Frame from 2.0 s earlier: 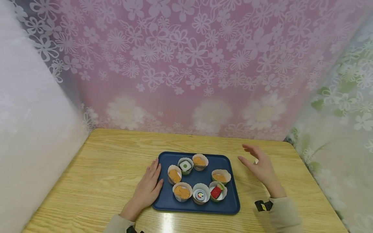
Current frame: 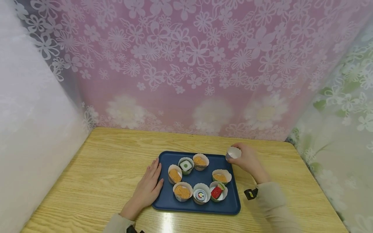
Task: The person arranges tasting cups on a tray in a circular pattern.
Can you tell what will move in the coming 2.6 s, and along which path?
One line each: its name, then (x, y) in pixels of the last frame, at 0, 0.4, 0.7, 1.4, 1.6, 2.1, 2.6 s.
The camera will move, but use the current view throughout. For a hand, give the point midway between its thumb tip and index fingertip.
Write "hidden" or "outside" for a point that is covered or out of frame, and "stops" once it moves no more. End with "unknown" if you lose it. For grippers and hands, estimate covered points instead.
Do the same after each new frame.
empty white paper cup: (233, 154) (219, 158) (217, 159) (213, 163) stops
right hand: (233, 152) (219, 157) (217, 159) stops

